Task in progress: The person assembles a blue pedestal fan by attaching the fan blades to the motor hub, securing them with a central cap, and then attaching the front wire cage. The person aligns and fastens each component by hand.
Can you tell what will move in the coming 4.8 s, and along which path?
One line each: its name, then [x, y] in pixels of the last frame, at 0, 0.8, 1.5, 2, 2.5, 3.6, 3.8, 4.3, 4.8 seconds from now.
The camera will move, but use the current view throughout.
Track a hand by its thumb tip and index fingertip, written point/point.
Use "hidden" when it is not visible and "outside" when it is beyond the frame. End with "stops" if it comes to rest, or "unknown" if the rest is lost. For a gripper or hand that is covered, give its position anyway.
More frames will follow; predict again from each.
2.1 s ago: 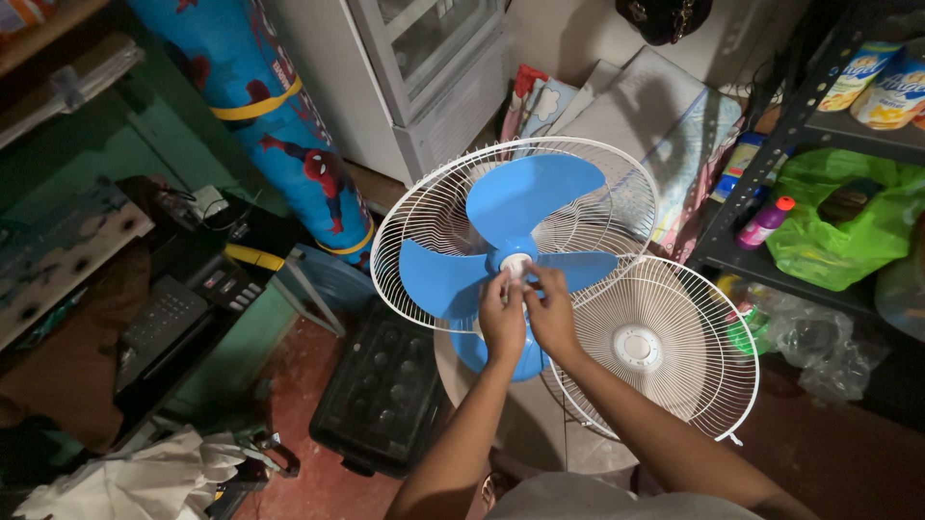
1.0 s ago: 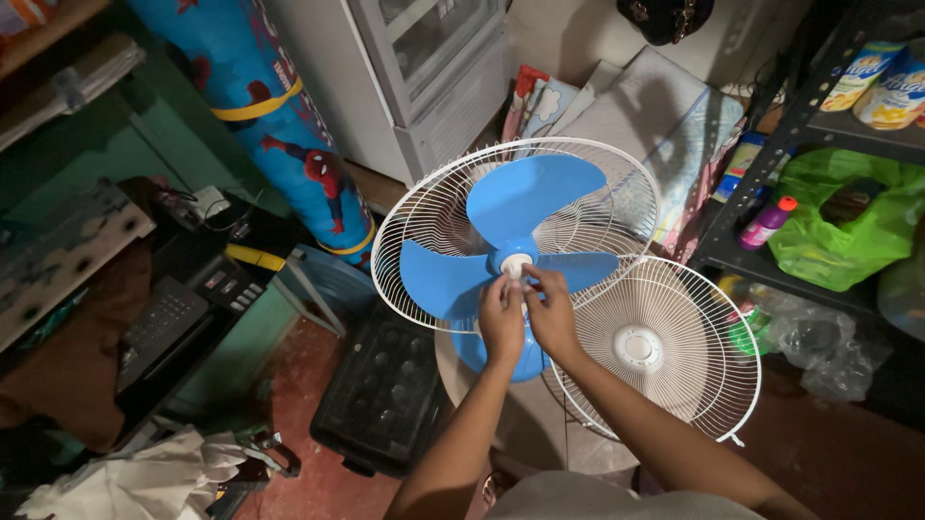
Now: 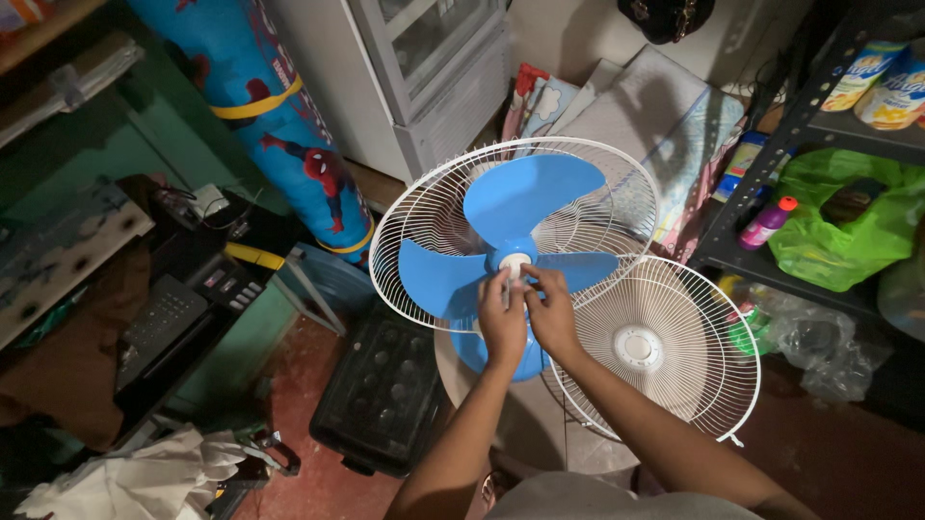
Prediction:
left hand: [517, 283]/[509, 271] [512, 282]/[501, 273] [490, 246]/[489, 255] [488, 249]/[488, 254] [493, 245]/[490, 247] stops
right hand: [526, 289]/[524, 266] [528, 287]/[531, 267] [525, 264]/[510, 280] [521, 265]/[519, 280] [531, 262]/[512, 283] [530, 258]/[507, 287] [529, 260]/[513, 284] [522, 260]/[519, 275] [530, 257]/[508, 287]

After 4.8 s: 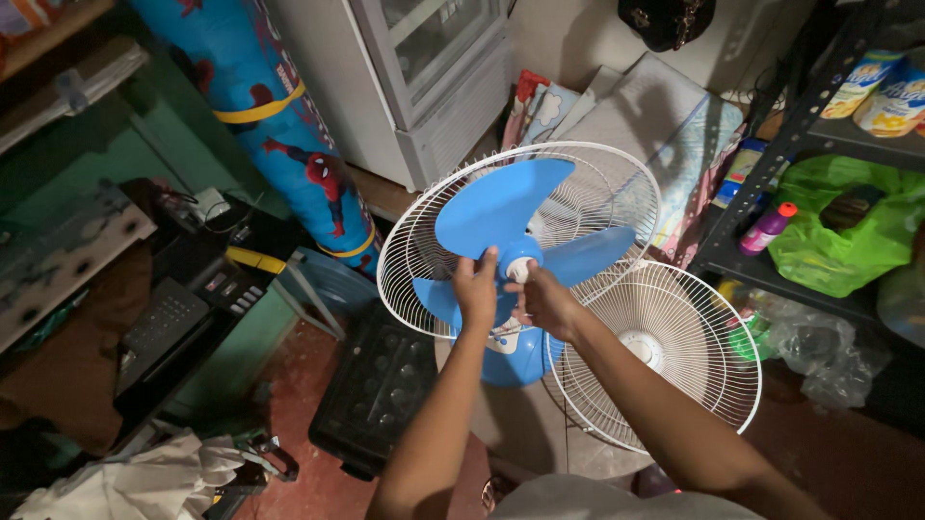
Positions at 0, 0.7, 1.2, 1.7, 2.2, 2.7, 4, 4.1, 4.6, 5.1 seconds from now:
left hand: [490, 249]/[489, 248] [485, 254]/[486, 254] [485, 254]/[487, 255] [483, 256]/[484, 257] [486, 255]/[487, 255] [483, 259]/[483, 258] [480, 259]/[482, 261] [480, 259]/[483, 262] [533, 254]/[534, 238] [519, 260]/[507, 234]
right hand: [532, 260]/[510, 290] [525, 262]/[517, 281] [531, 260]/[510, 287] [526, 260]/[519, 286] [535, 257]/[511, 288] [523, 262]/[519, 289] [521, 261]/[516, 287] [521, 258]/[515, 286] [529, 262]/[505, 271] [527, 259]/[515, 284]

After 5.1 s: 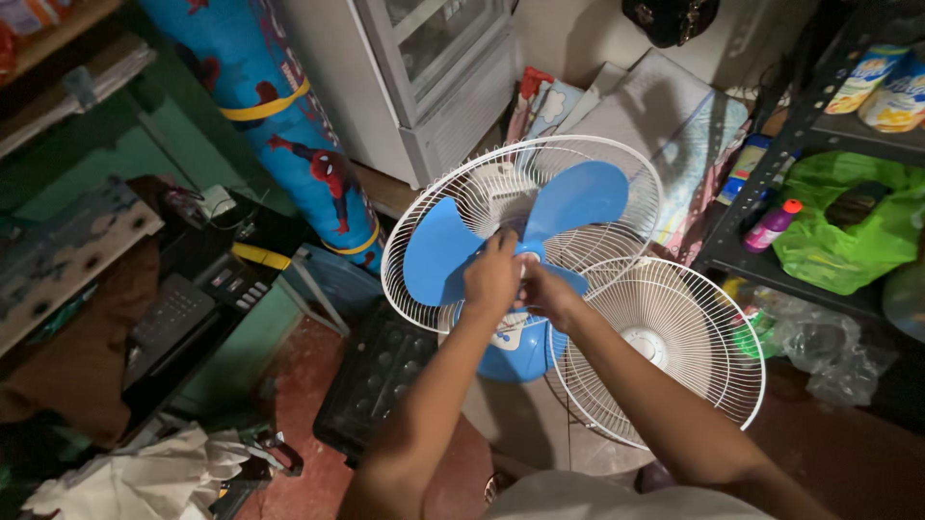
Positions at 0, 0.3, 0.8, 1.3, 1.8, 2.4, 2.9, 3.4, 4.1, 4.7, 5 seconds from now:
left hand: [521, 259]/[509, 233] [523, 254]/[509, 248] [520, 255]/[510, 254] [515, 240]/[512, 254] [514, 259]/[507, 262] [517, 265]/[506, 254] [516, 265]/[503, 254] [517, 266]/[506, 255] [549, 321]/[532, 314] [611, 341]/[595, 333] [598, 344]/[581, 340]
right hand: [528, 258]/[517, 283] [530, 259]/[518, 282] [526, 258]/[516, 277] [538, 255]/[512, 282] [532, 258]/[515, 288] [527, 264]/[520, 290] [525, 265]/[523, 286] [527, 266]/[526, 290] [586, 285]/[565, 297] [677, 330]/[656, 333] [695, 345]/[680, 351]

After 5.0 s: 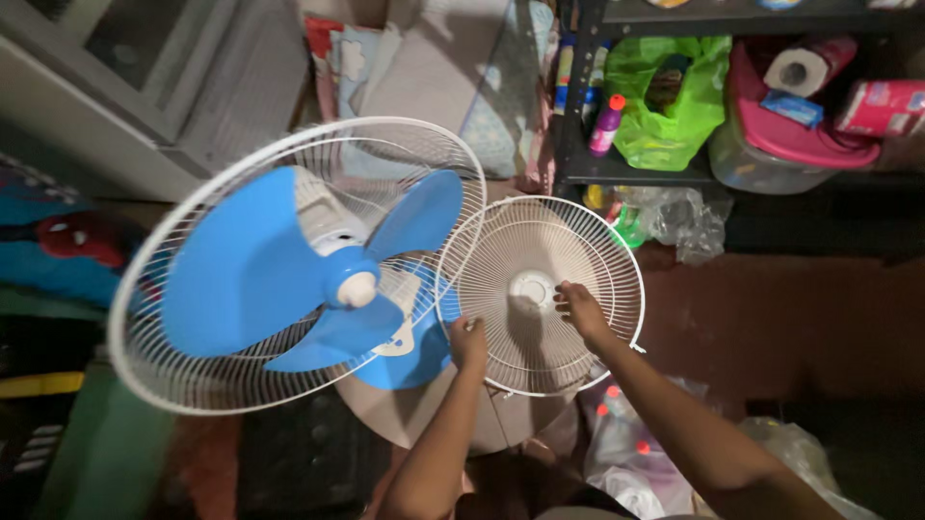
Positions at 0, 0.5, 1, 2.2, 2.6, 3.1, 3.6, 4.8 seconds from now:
white front wire cage: [532, 292] [532, 292] [531, 300] [539, 305] [556, 300] [575, 317] [548, 335] [473, 323]
left hand: [481, 315]/[466, 316] [470, 325]/[447, 320] [458, 328]/[433, 326] [451, 318]/[450, 328] [455, 329]/[453, 334] [458, 362]/[452, 342] [431, 388]/[436, 374] [372, 401]/[382, 385]
right hand: [566, 282]/[557, 291] [587, 296]/[590, 291] [610, 315]/[623, 294] [648, 311]/[656, 302] [683, 297]/[691, 287] [710, 308]/[705, 294] [680, 289]/[673, 273] [443, 420]/[439, 380]

